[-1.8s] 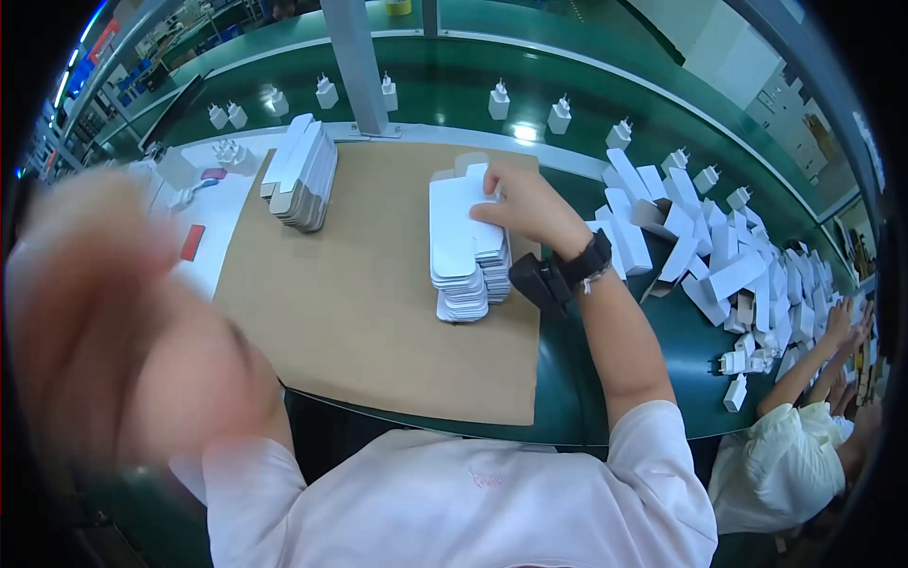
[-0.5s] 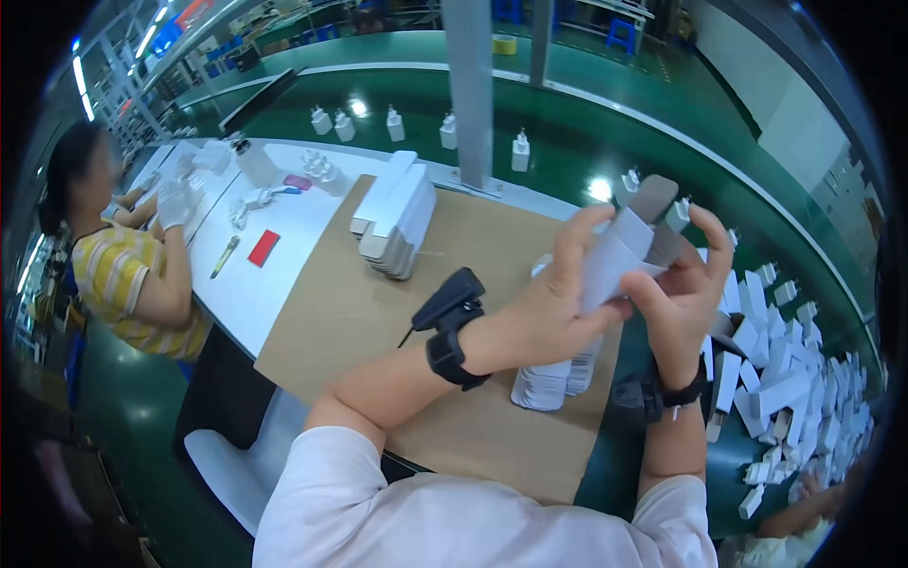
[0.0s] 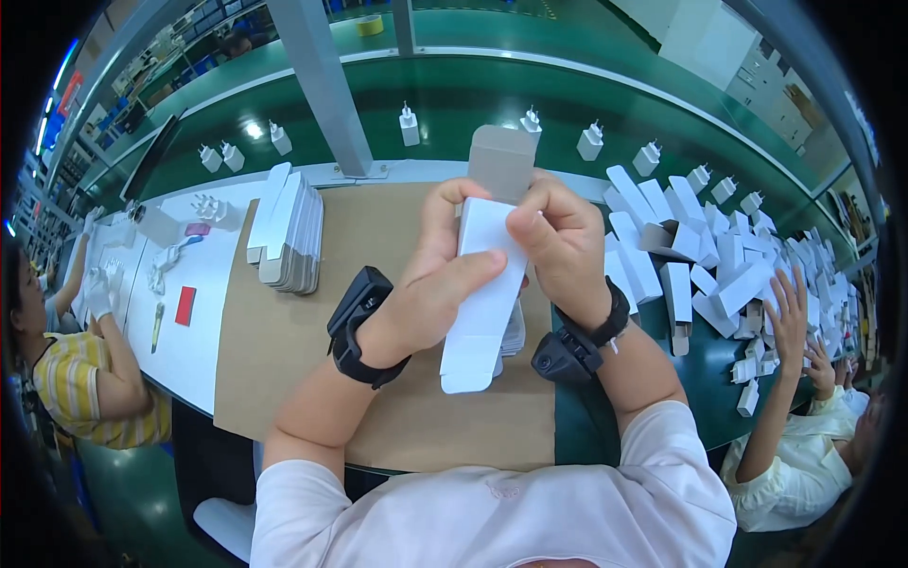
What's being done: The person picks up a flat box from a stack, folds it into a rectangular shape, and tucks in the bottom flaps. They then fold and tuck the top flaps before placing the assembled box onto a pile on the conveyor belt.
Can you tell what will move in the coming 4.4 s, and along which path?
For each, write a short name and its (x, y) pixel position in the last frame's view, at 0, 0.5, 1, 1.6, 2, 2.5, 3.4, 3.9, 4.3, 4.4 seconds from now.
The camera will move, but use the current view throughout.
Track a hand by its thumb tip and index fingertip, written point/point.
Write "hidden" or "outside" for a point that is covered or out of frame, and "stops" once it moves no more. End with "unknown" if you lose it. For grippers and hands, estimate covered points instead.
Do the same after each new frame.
white cardboard box: (485, 277) (468, 275) (475, 276) (471, 280) (730, 272) hidden hidden hidden hidden hidden
white cardboard box: hidden hidden hidden hidden (472, 268) (469, 268) (478, 298) (489, 281) stops
left hand: (496, 250)/(484, 187) (491, 273)/(457, 172) (493, 279)/(464, 181) (495, 257)/(462, 171) (465, 277)/(424, 213) (450, 272)/(424, 214) (454, 296)/(439, 214) (533, 333)/(495, 197) (509, 291)/(464, 171) (504, 276)/(472, 181)
right hand: (522, 227)/(511, 235) (528, 226)/(501, 189) (535, 231)/(501, 192) (512, 249)/(494, 208) (755, 224)/(746, 218) (564, 226)/(556, 195) (476, 249)/(489, 219) (498, 249)/(538, 232) (551, 230)/(532, 186) (563, 208)/(537, 155)

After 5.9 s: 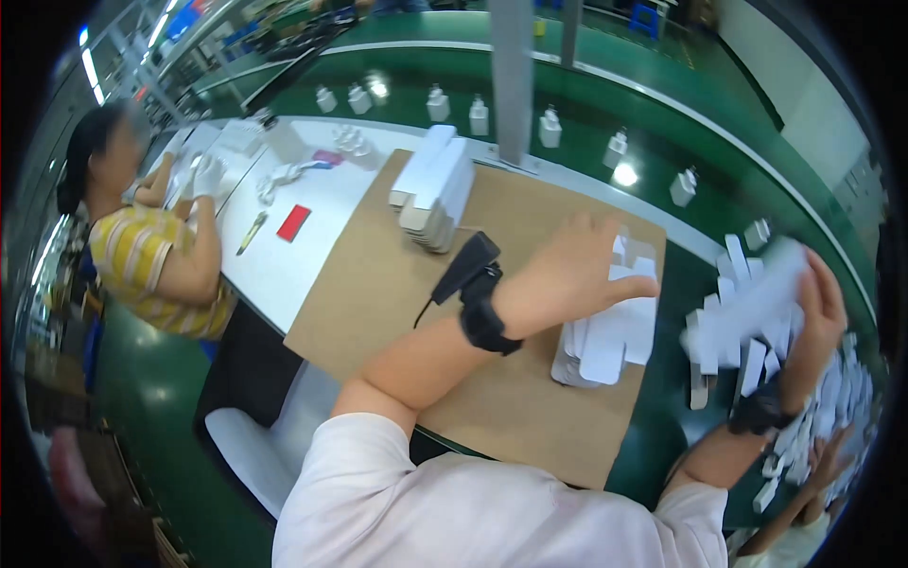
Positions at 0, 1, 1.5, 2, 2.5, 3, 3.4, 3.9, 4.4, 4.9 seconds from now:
white cardboard box: (620, 315) (570, 276) (625, 263) (621, 300) (612, 295) (625, 291) hidden hidden hidden hidden
white cardboard box: hidden hidden hidden hidden hidden hidden (577, 277) (580, 271) (644, 261) (617, 295)
left hand: (648, 294)/(627, 200) (565, 257)/(562, 174) (636, 312)/(639, 221) (648, 288)/(635, 226) (635, 306)/(626, 205) (636, 286)/(620, 203) (574, 281)/(556, 222) (570, 276)/(567, 218) (646, 310)/(646, 206) (644, 277)/(628, 226)
right hand: (807, 273)/(805, 251) (659, 262)/(661, 230) (637, 286)/(656, 275) (665, 267)/(642, 261) (671, 271)/(653, 244) (677, 278)/(674, 245) (807, 263)/(808, 253) (624, 270)/(627, 231) (646, 274)/(671, 276) (667, 261)/(656, 260)

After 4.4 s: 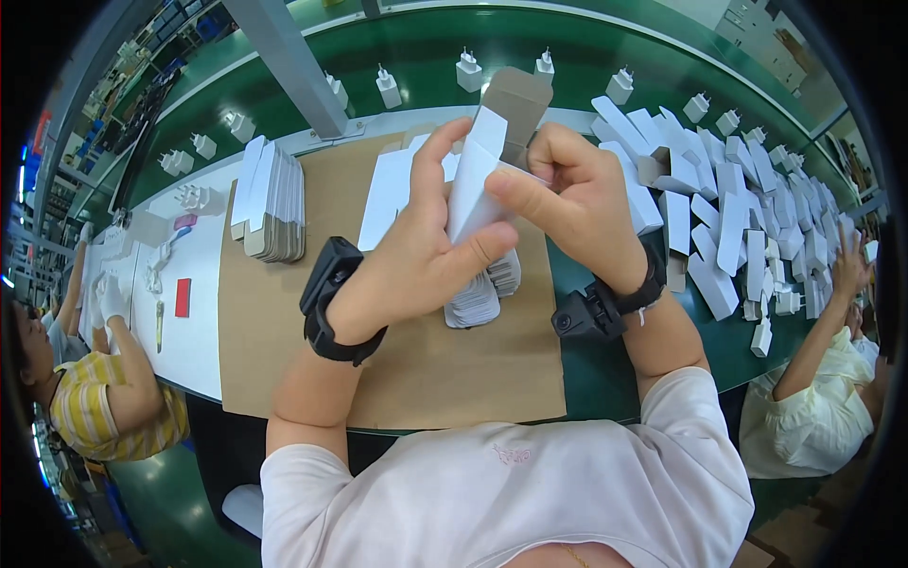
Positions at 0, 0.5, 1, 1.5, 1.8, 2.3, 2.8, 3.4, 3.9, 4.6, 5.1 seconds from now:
white cardboard box: (487, 173) (469, 228) (475, 229) (706, 163) hidden hidden hidden hidden hidden hidden hidden
white cardboard box: (389, 196) (389, 196) (389, 196) (408, 183) (387, 180) (488, 143) (476, 176) (472, 187) (476, 245) (457, 243) (695, 151)
left hand: (513, 230)/(460, 110) (489, 193)/(458, 142) (503, 216)/(452, 147) (444, 211)/(396, 155) (418, 192)/(372, 154) (432, 211)/(448, 176) (483, 218)/(429, 148) (508, 237)/(460, 197) (486, 211)/(467, 156) (480, 225)/(440, 130) (440, 192)/(387, 152)
right hand: (496, 188)/(534, 176) (510, 162)/(502, 165) (528, 164)/(499, 142) (759, 120)/(749, 104) (738, 112)/(738, 102) (504, 158)/(484, 120) (523, 154)/(507, 118) (492, 215)/(508, 178) (509, 184)/(489, 190) (518, 182)/(487, 156) (736, 111)/(730, 96)

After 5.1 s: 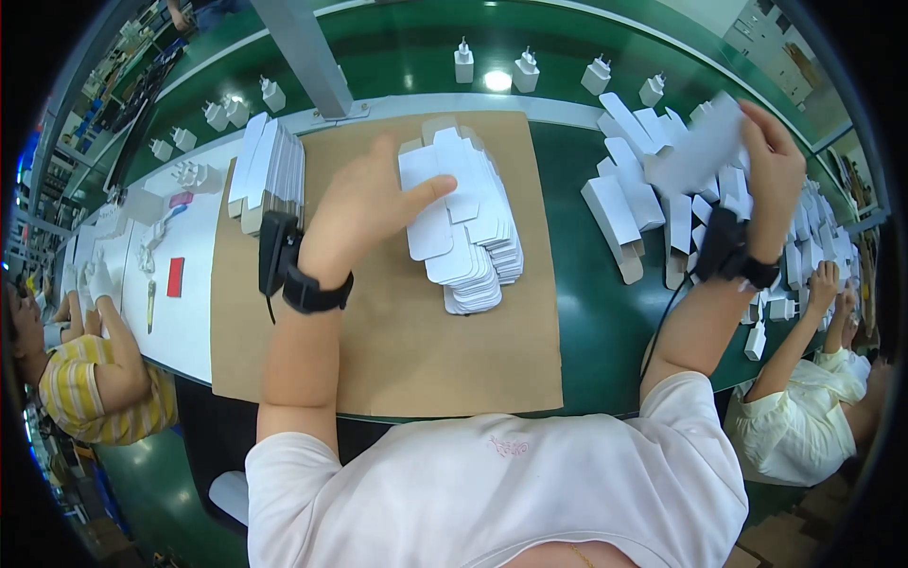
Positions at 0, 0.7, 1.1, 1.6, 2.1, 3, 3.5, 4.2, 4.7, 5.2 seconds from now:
white cardboard box: (437, 192) (489, 166) (503, 180) (491, 233) (474, 223) hidden hidden hidden hidden hidden
white cardboard box: hidden hidden hidden hidden hidden (441, 200) (483, 217) (514, 235) (499, 234) (488, 219)
left hand: (442, 178)/(389, 137) (492, 193)/(477, 168) (527, 225)/(491, 156) (521, 210)/(488, 141) (500, 216)/(459, 128) (433, 201)/(392, 137) (473, 207)/(433, 126) (547, 223)/(513, 144) (538, 228)/(478, 123) (514, 196)/(468, 121)
right hand: (739, 114)/(734, 99) (492, 160)/(510, 86) (515, 199)/(532, 149) (537, 154)/(527, 167) (531, 157)/(500, 135) (782, 143)/(789, 137) (485, 191)/(486, 142) (554, 182)/(541, 152) (568, 159)/(542, 129) (551, 165)/(534, 130)

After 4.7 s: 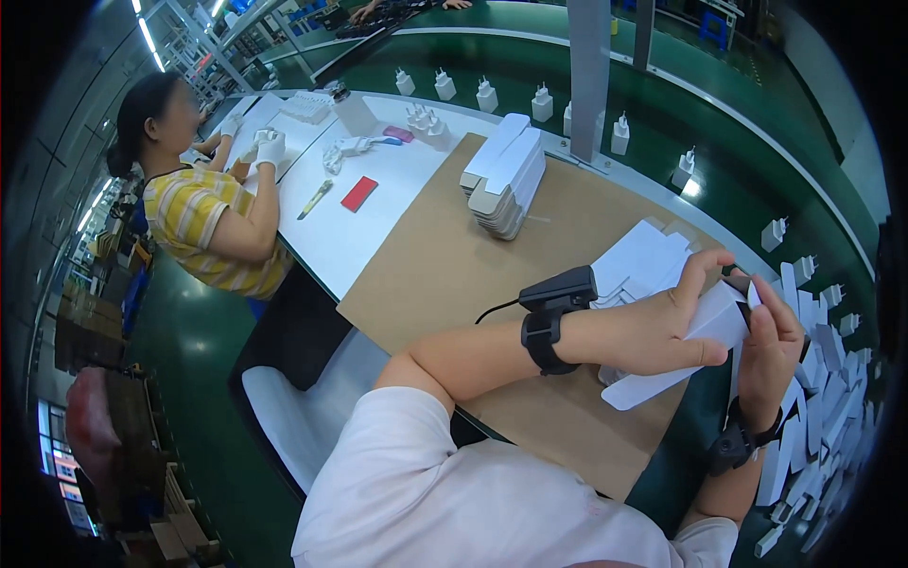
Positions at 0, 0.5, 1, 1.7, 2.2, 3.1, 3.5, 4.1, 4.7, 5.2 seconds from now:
white cardboard box: (631, 263) (631, 263) (633, 258) (727, 266) (714, 301) (693, 327) (687, 329) (819, 356) hidden hidden
white cardboard box: hidden hidden hidden hidden hidden hidden hidden (672, 284) (605, 253) (716, 270)
left hand: (722, 354)/(719, 250) (720, 321)/(711, 243) (644, 272)/(620, 234) (701, 314)/(693, 291) (703, 345)/(709, 277) (713, 318)/(701, 242) (712, 333)/(698, 251) (682, 284)/(682, 221) (601, 258)/(589, 226) (701, 298)/(684, 287)
right hand: (760, 314)/(751, 279) (744, 311)/(745, 276) (867, 340)/(873, 333) (706, 308)/(730, 258) (703, 327)/(726, 336) (741, 308)/(727, 278) (733, 307)/(724, 282) (841, 345)/(849, 324) (826, 315)/(829, 299) (719, 285)/(742, 235)

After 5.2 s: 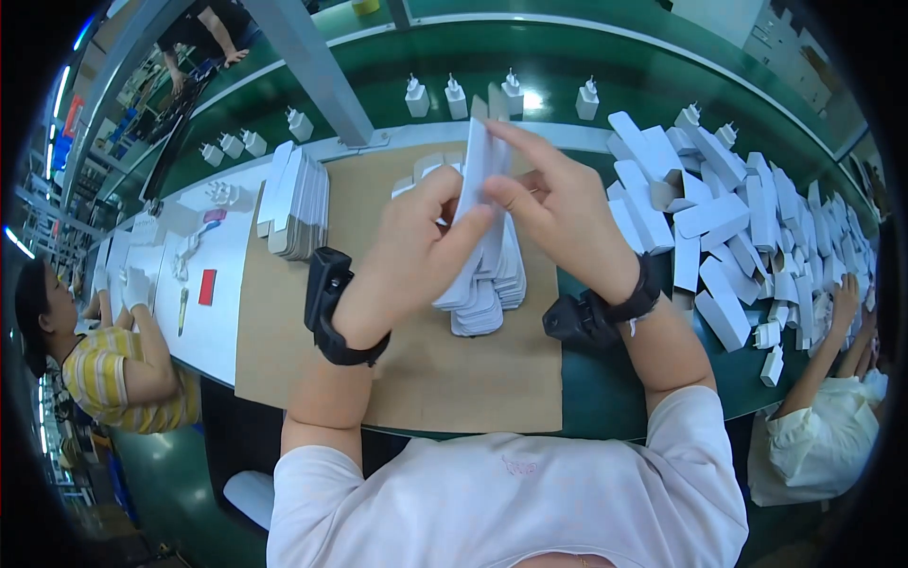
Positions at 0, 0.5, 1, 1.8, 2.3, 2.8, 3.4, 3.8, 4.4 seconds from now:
white cardboard box: (480, 177) (503, 147) (500, 222) (477, 221) (757, 196) hidden hidden hidden hidden
white cardboard box: hidden (409, 216) (409, 216) (409, 216) (409, 216) (415, 226) (417, 215) (466, 145) (469, 156)
left hand: (477, 214)/(458, 214) (535, 190)/(485, 125) (516, 185)/(498, 120) (504, 207)/(468, 126) (412, 219)/(375, 199) (416, 227)/(396, 219) (418, 225)/(403, 214) (490, 196)/(496, 165) (526, 214)/(476, 99)
right hand: (487, 191)/(486, 127) (523, 154)/(556, 142) (542, 139)/(535, 149) (538, 156)/(506, 138) (802, 157)/(801, 144) (668, 125)/(665, 111) (602, 136)/(595, 107) (479, 185)/(484, 110) (500, 163)/(539, 90)

